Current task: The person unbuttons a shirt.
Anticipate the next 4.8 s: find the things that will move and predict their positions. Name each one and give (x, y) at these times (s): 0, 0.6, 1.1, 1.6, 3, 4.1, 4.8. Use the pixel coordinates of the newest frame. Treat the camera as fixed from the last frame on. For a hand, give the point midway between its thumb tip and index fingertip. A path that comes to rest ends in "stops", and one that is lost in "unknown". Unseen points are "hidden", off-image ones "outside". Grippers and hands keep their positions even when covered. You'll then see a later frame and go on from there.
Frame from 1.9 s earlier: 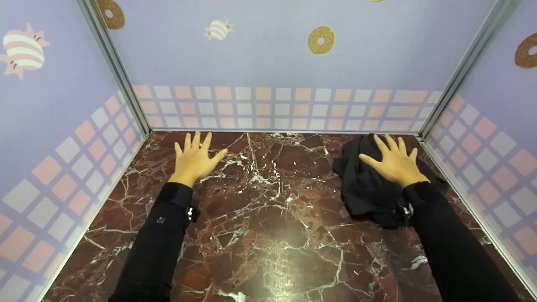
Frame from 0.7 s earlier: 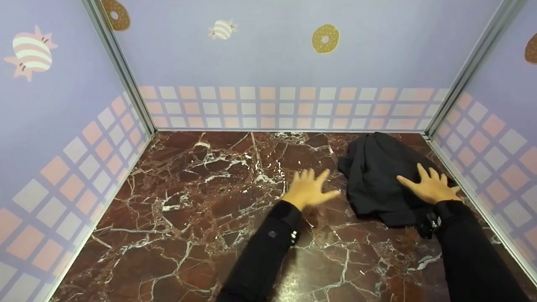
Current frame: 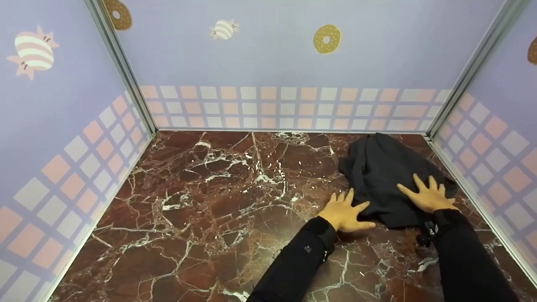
black button-up shirt: (387, 180) (387, 179) (377, 182) (355, 185) (320, 196) (308, 208) (303, 209)
left hand: (368, 209) (364, 210) (354, 196) (351, 192) (308, 201) (283, 211) (281, 214)
right hand: (404, 177) (401, 183) (387, 184) (364, 187) (326, 200) (306, 230) (319, 225)

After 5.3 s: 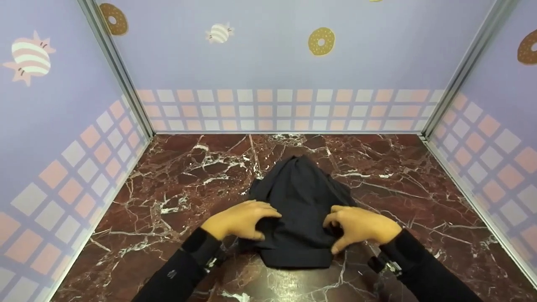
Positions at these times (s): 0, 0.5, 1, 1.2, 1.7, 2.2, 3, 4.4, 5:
black button-up shirt: (300, 210) (298, 208) (298, 215) (302, 229) (304, 218) (303, 219) (305, 226) (308, 211) (306, 212)
left hand: (269, 223) (257, 232) (265, 213) (269, 209) (257, 184) (258, 172) (261, 192) (273, 162) (279, 194)
right hand: (326, 236) (332, 238) (331, 230) (337, 221) (327, 176) (320, 171) (320, 198) (326, 161) (301, 190)

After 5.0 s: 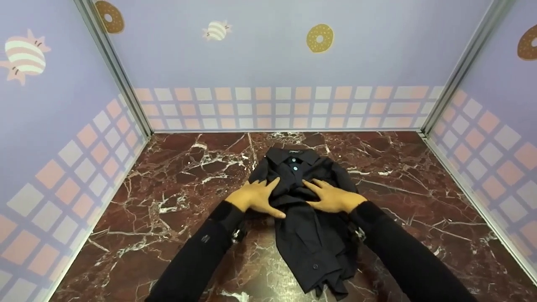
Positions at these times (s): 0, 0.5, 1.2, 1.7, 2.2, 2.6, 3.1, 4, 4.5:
black button-up shirt: (305, 210) (303, 204) (303, 201) (300, 202) (298, 195) (298, 194) (299, 191) (298, 188) (298, 184)
left hand: (278, 192) (279, 185) (291, 190) (275, 193) (236, 169) (229, 183) (239, 193) (202, 165) (226, 192)

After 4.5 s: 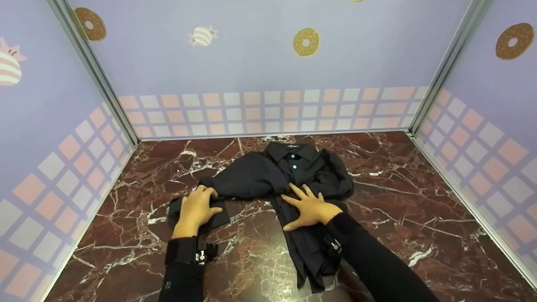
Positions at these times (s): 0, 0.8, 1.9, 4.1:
left hand: (217, 199) (196, 184) (229, 171) unknown

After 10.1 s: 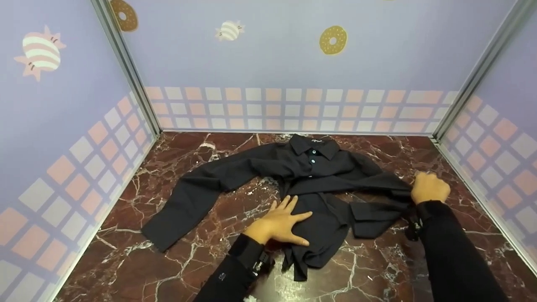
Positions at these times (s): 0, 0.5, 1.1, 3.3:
left hand: (308, 223) (296, 227) (308, 221) unknown
right hand: (415, 178) (385, 169) (367, 178) (419, 160)

